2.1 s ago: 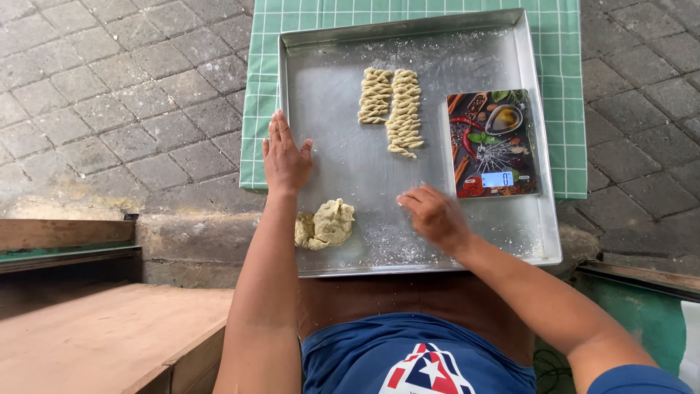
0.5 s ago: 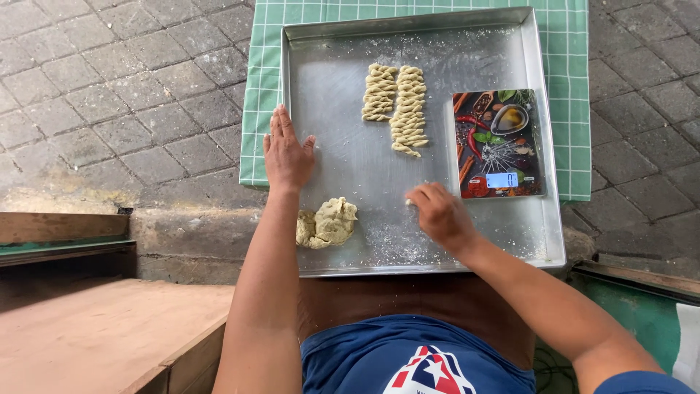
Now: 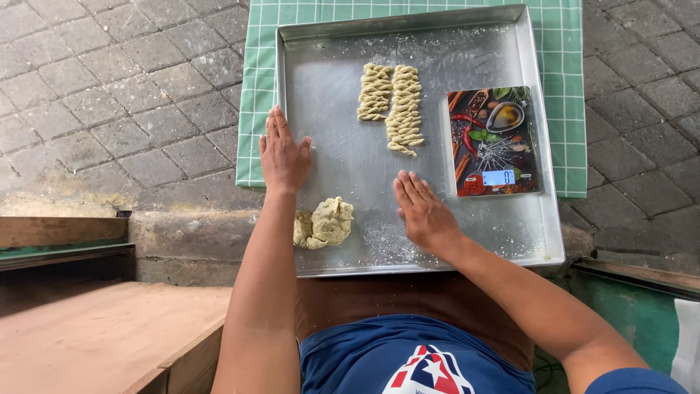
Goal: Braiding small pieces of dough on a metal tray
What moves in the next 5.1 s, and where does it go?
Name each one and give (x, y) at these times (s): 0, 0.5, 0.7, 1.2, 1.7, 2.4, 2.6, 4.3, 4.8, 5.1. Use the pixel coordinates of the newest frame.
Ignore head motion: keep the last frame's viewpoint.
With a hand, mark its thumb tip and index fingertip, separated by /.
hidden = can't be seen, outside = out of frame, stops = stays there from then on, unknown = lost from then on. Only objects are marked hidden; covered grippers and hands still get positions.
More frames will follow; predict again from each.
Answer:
left hand: (309, 140)/(277, 107) (310, 140)/(277, 107) (308, 139)/(276, 107) (308, 139)/(277, 107) (308, 139)/(277, 108) (308, 139)/(277, 108) (309, 138)/(276, 108) (475, 147)/(440, 155) (405, 201)/(399, 123) (410, 216)/(404, 136)
right hand: (401, 209)/(397, 185) (413, 217)/(417, 202) (422, 210)/(424, 211) (420, 197)/(421, 199) (423, 195)/(420, 198) (422, 213)/(416, 189) (421, 206)/(417, 204) (511, 223)/(447, 153) (494, 286)/(441, 174) (503, 246)/(445, 153)

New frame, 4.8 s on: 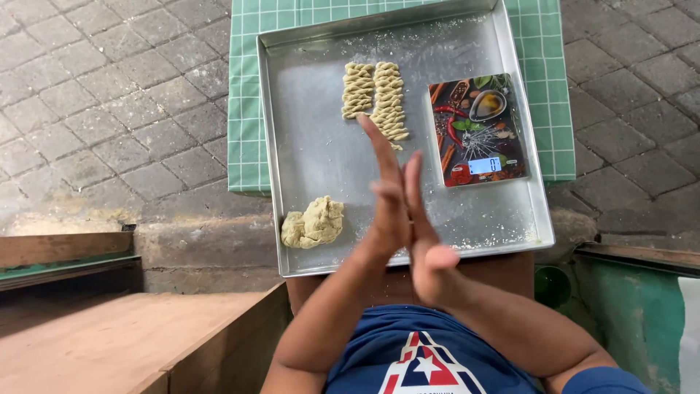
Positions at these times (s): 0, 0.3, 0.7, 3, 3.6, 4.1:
left hand: (374, 190)/(369, 117) (381, 204)/(376, 128) (355, 192)/(360, 116) (342, 219)/(348, 126) (417, 266)/(397, 157) (400, 250)/(401, 163)
right hand: (460, 265)/(412, 162) (467, 225)/(413, 141) (437, 253)/(395, 166) (423, 265)/(408, 154) (436, 243)/(405, 138) (415, 251)/(388, 162)

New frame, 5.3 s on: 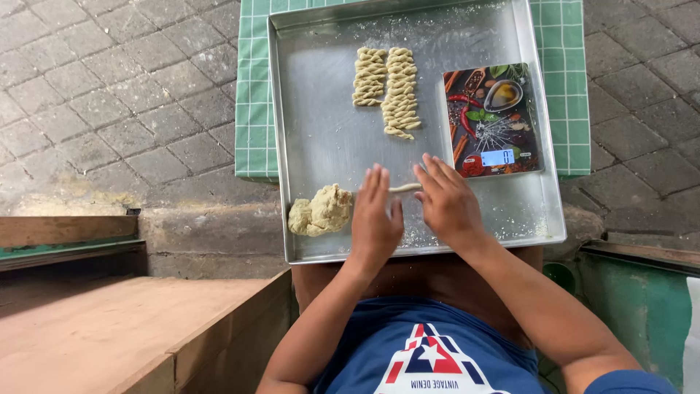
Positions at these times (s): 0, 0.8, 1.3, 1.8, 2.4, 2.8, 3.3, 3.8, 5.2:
small piece of pale dough: (404, 188) (399, 179) (401, 183) (403, 173) (407, 178) (405, 172) (408, 164) hidden (404, 159)
left hand: (397, 201)/(384, 170) (401, 212)/(393, 178) (392, 211)/(391, 178) (406, 215)/(405, 180) (400, 207)/(402, 175) (404, 209)/(407, 176) (400, 188)/(401, 155) (403, 207)/(402, 172) (403, 195)/(402, 160)
right hand: (412, 194)/(412, 170) (404, 211)/(402, 180) (401, 210)/(407, 179) (413, 207)/(410, 176) (407, 206)/(412, 172) (410, 202)/(409, 173) (410, 186)/(412, 156) (409, 207)/(408, 180) (412, 194)/(409, 164)

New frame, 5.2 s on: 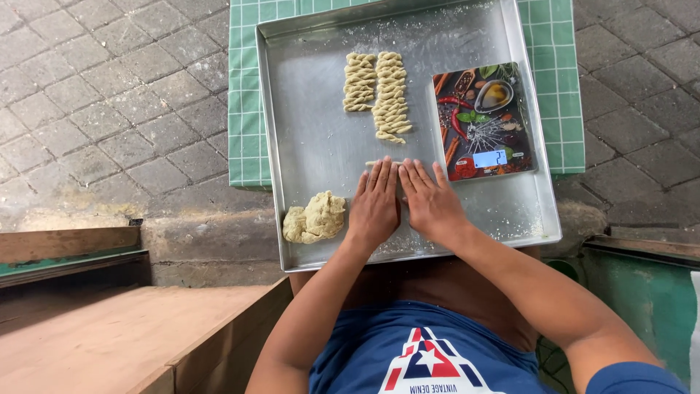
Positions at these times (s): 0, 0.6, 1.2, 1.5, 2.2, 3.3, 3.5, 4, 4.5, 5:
small piece of pale dough: (396, 163) (401, 183) hidden hidden (399, 178) (396, 179) (396, 179) (397, 178) stops
left hand: (396, 199)/(394, 164) (405, 216)/(397, 183) (397, 211)/(393, 178) (396, 198)/(389, 166) (396, 223)/(392, 187) (396, 216)/(395, 180) (397, 199)/(391, 166) (396, 205)/(396, 173) (398, 210)/(396, 176) (401, 211)/(401, 176)
right hand: (405, 198)/(402, 168) (410, 210)/(408, 181) (401, 206)/(398, 176) (399, 196)/(398, 165) (405, 213)/(396, 186) (407, 206)/(401, 179) (405, 196)/(399, 168) (405, 202)/(401, 173) (407, 209)/(403, 179) (414, 206)/(406, 177)

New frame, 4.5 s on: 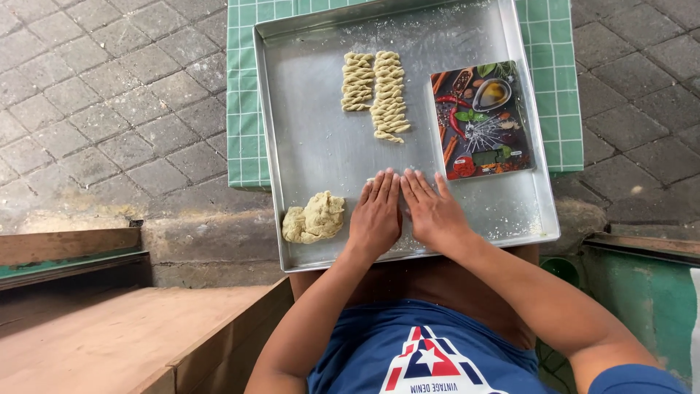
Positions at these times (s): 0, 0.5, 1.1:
small piece of pale dough: (397, 180) (400, 177) (410, 190)

